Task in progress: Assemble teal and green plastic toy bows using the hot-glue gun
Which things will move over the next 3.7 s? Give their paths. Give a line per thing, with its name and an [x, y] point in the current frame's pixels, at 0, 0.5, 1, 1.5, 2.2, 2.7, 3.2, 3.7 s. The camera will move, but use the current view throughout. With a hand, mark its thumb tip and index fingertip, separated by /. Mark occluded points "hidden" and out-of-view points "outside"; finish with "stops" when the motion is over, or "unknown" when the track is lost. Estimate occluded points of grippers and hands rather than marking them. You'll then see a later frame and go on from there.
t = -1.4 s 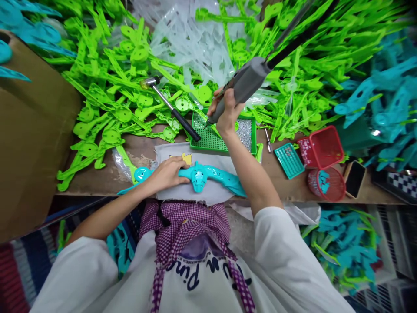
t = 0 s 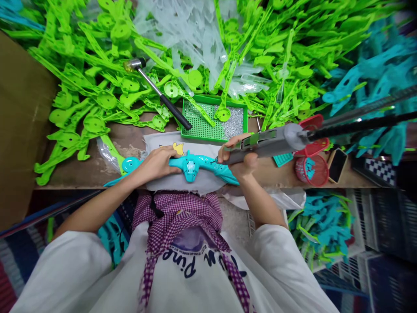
grey corded electric screwdriver: [270, 143] [261, 143] [246, 61] [243, 65] [239, 67] [303, 86] [259, 135] [258, 144]
right hand: [252, 157]/[229, 147] [239, 157]/[224, 151] [238, 59]/[215, 76] [231, 66]/[218, 77] [229, 67]/[214, 81] [283, 98]/[240, 95] [245, 147]/[221, 142] [242, 158]/[222, 150]

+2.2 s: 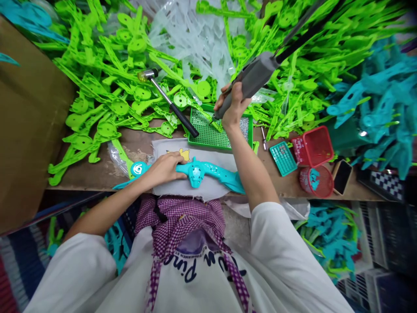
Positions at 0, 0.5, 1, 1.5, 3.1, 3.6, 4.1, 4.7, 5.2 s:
grey corded electric screwdriver: [248, 83] [310, 107] [267, 148] [265, 156] [238, 163] [274, 120] [257, 109] [244, 200] [291, 248]
teal and green toy bow: [195, 172] [195, 173] [195, 172] [196, 172] [220, 174] [216, 170] [216, 169] [215, 175] [218, 172]
left hand: [185, 177]/[186, 166] [185, 176]/[186, 165] [185, 176]/[185, 166] [186, 177]/[188, 166] [165, 174]/[165, 170] [164, 172]/[160, 168] [164, 167]/[161, 166] [165, 159]/[167, 160] [161, 146]/[164, 147]
right hand: [239, 82]/[223, 93] [292, 117]/[250, 110] [254, 159]/[229, 152] [250, 169]/[229, 159] [223, 185]/[204, 163] [260, 136]/[230, 129] [242, 114]/[219, 112] [214, 222]/[191, 186] [193, 210]/[183, 181]

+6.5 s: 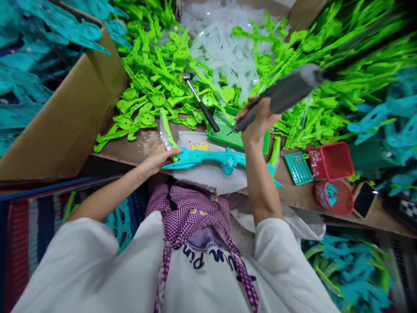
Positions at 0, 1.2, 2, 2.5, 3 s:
grey corded electric screwdriver: [281, 94] [262, 89] [234, 126] [233, 119] [231, 112]
right hand: [279, 103]/[251, 107] [254, 87]/[237, 94] [219, 140]/[197, 131] unknown

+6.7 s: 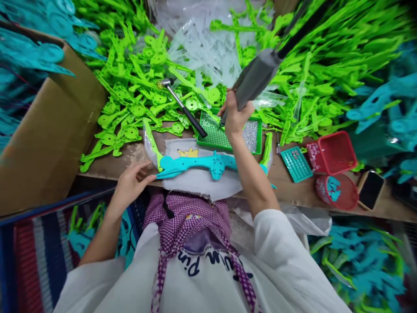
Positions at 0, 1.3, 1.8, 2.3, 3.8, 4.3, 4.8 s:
grey corded electric screwdriver: [252, 82] [257, 113] [241, 116] [228, 118] [237, 133] [250, 103] [267, 61]
teal and green toy bow: [216, 165] [211, 164] [216, 162] [215, 164] [216, 165] [216, 163] [207, 162]
left hand: [157, 174]/[153, 164] [182, 166]/[180, 149] [184, 170]/[183, 162] [187, 169]/[185, 157] [196, 164]/[195, 159] [196, 164]/[194, 160] [188, 164]/[187, 156]
right hand: [230, 88]/[221, 91] [223, 124]/[212, 118] unknown

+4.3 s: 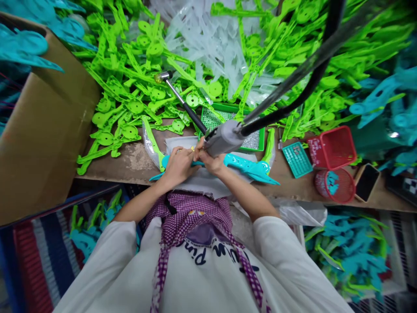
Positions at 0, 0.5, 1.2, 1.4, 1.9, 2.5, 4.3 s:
grey corded electric screwdriver: [252, 103] [262, 67] [249, 83] [240, 78] [237, 79] [374, 139] [253, 73]
teal and green toy bow: [218, 163] [209, 161] [212, 163] [211, 162] [212, 162] [212, 162] [268, 159]
left hand: [198, 164]/[196, 159] [190, 164]/[189, 155] [203, 169]/[206, 157] [203, 169]/[206, 156] [204, 169]/[206, 156] [205, 167]/[206, 156] [289, 139]/[308, 99]

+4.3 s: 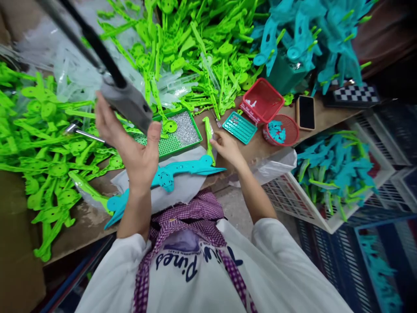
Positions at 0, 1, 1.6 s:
grey corded electric screwdriver: [128, 104] [49, 144] [49, 144]
teal and green toy bow: [166, 177] [172, 175] [174, 170]
left hand: [177, 148]/[164, 114] [215, 162]/[212, 163] [206, 177]/[213, 155]
right hand: [211, 141]/[213, 134] [218, 131]/[223, 135] [218, 133]/[222, 138]

